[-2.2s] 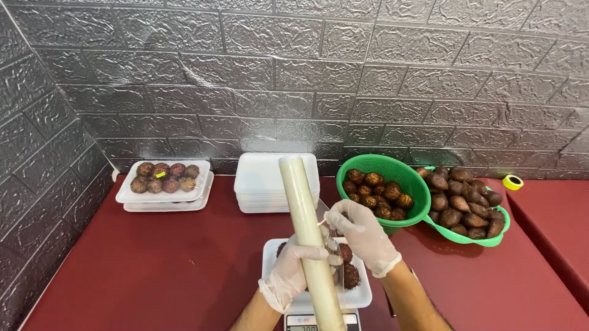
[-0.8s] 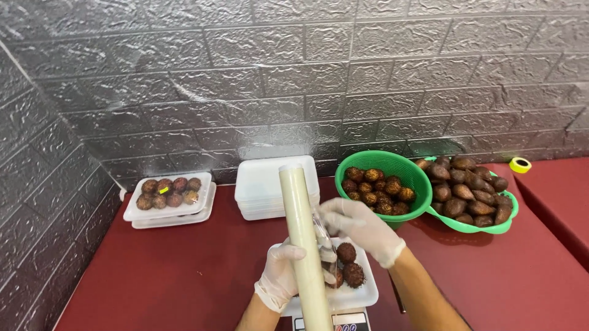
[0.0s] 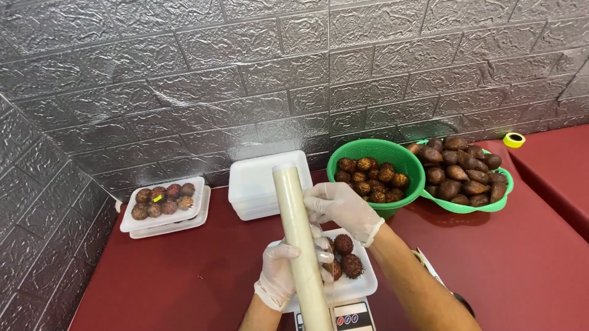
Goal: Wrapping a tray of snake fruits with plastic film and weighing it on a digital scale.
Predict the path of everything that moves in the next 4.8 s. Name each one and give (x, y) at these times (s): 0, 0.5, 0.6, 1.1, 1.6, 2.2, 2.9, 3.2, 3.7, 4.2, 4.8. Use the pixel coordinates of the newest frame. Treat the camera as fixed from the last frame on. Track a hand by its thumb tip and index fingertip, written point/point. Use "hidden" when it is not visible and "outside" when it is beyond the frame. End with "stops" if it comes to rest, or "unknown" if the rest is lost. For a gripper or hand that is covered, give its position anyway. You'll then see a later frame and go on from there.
roll of clear plastic film: (302, 253) (301, 253) (300, 252) (302, 253) (298, 257) (288, 248) (292, 248) (301, 256) (313, 264) (315, 260) (317, 265)
left hand: (299, 253)/(319, 233) (296, 250)/(317, 232) (296, 250)/(316, 233) (301, 249)/(316, 235) (306, 240)/(305, 225) (281, 232)/(293, 217) (286, 230)/(293, 216) (300, 235)/(308, 226) (329, 246)/(323, 232) (335, 243)/(322, 238) (334, 243)/(328, 245)
right hand: (304, 201)/(302, 206) (310, 193)/(313, 201) (313, 191)/(315, 199) (324, 186)/(322, 194) (324, 197)/(313, 202) (326, 269)/(326, 275) (336, 265)/(335, 269) (341, 220)/(321, 230) (325, 217)/(323, 227) (347, 208)/(342, 212) (360, 212)/(356, 218)

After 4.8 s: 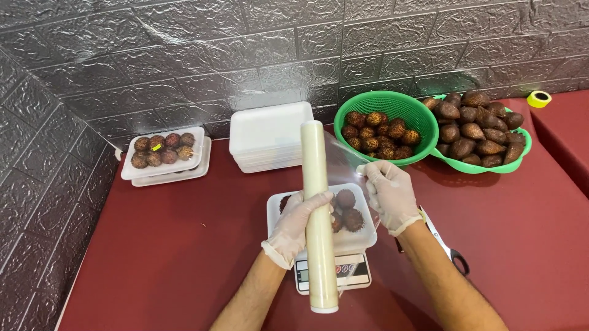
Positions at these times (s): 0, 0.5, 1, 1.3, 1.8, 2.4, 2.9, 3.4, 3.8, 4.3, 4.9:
roll of clear plastic film: (318, 216) (322, 221) (323, 221) (324, 221) (322, 220) (327, 221) (319, 229) (304, 234) (293, 235) (280, 234) (277, 226)
left hand: (337, 195)/(330, 198) (338, 197)/(326, 196) (341, 199)/(329, 199) (341, 197)/(329, 198) (339, 198)/(328, 201) (342, 201)/(330, 202) (340, 209)/(326, 206) (324, 214)/(312, 210) (311, 213)/(300, 211) (303, 213)/(288, 209) (294, 204)/(280, 205)
right hand: (366, 166)/(361, 172) (379, 165)/(370, 173) (379, 173)/(372, 180) (382, 170)/(374, 176) (380, 172)/(374, 177) (386, 172)/(377, 179) (386, 179)/(378, 182) (387, 182)/(378, 185) (386, 183)/(379, 187) (384, 182)/(378, 184) (384, 176)/(378, 179)

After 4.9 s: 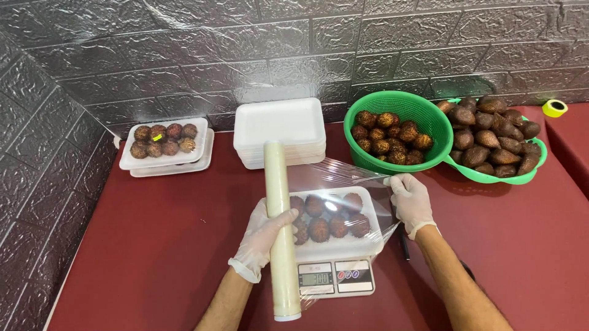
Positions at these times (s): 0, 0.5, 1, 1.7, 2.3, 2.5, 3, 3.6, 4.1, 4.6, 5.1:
roll of clear plastic film: (281, 230) (279, 239) (270, 243) (262, 251) (259, 256) (259, 256) (257, 255) (253, 242) (255, 244) (258, 250) (259, 250)
left hand: (300, 208)/(285, 207) (296, 215)/(283, 216) (284, 224)/(271, 214) (274, 227)/(264, 221) (274, 231)/(266, 230) (273, 232)/(265, 228) (264, 226)/(246, 227) (263, 217)/(258, 219) (264, 218)/(259, 219) (269, 224)/(241, 203) (267, 225)/(253, 200)
right hand: (392, 181)/(386, 184) (387, 192)/(381, 194) (387, 194)/(384, 203) (386, 200)/(384, 209) (383, 203)/(383, 209) (381, 204)/(383, 210) (379, 204)/(383, 212) (391, 197)/(392, 205) (383, 198)/(386, 206) (374, 203)/(377, 206) (372, 208)/(366, 212)

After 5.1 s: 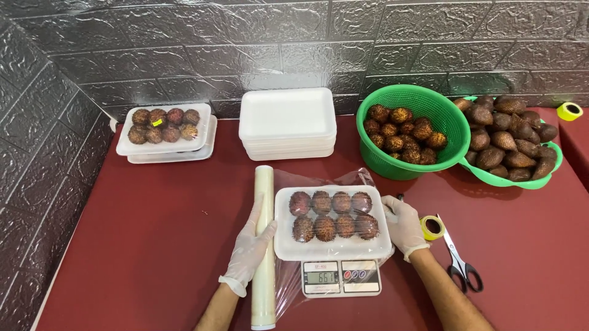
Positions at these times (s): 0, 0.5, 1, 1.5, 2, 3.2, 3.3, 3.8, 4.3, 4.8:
right hand: (381, 207)/(375, 211) (379, 210)/(367, 212) (379, 211)/(372, 210) (380, 201)/(369, 211) (378, 203)/(371, 220) (387, 247)/(361, 224) (387, 247)/(363, 224) (390, 252)/(363, 221) (389, 248)/(363, 223) (393, 257)/(361, 220)

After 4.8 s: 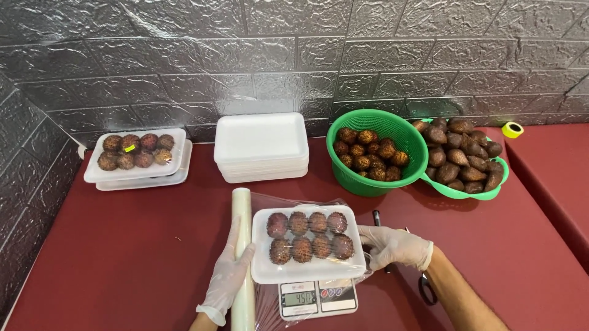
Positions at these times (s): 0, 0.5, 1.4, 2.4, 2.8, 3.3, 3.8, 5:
right hand: (366, 272)/(335, 237) (361, 279)/(334, 233) (365, 255)/(338, 238) (357, 260)/(339, 238) (363, 256)/(340, 238) (358, 252)/(342, 242) (356, 252)/(343, 243) (361, 270)/(352, 228)

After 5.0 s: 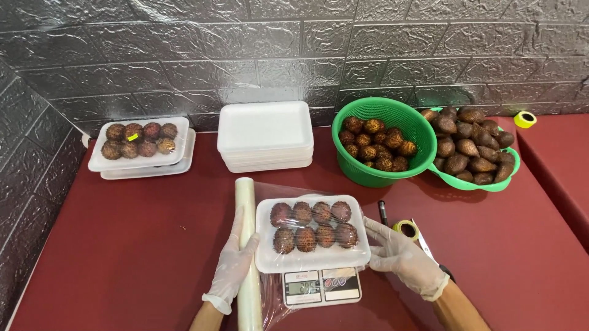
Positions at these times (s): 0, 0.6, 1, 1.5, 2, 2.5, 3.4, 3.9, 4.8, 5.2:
roll of clear plastic film: (248, 259) (248, 260) (246, 257) (246, 261) (246, 260) (246, 260) (231, 258) (225, 261) stops
left hand: (256, 234)/(240, 205) (257, 234)/(240, 206) (255, 235)/(239, 205) (256, 235)/(240, 206) (257, 235)/(240, 207) (258, 235)/(242, 206) (245, 231)/(238, 225) (239, 235)/(231, 235) (226, 228)/(233, 233) (227, 229)/(214, 225)
right hand: (365, 261)/(357, 218) (361, 268)/(361, 219) (363, 269)/(361, 220) (370, 244)/(357, 220) (367, 231)/(362, 217) (357, 224)/(349, 219) (367, 226)/(358, 221) stops

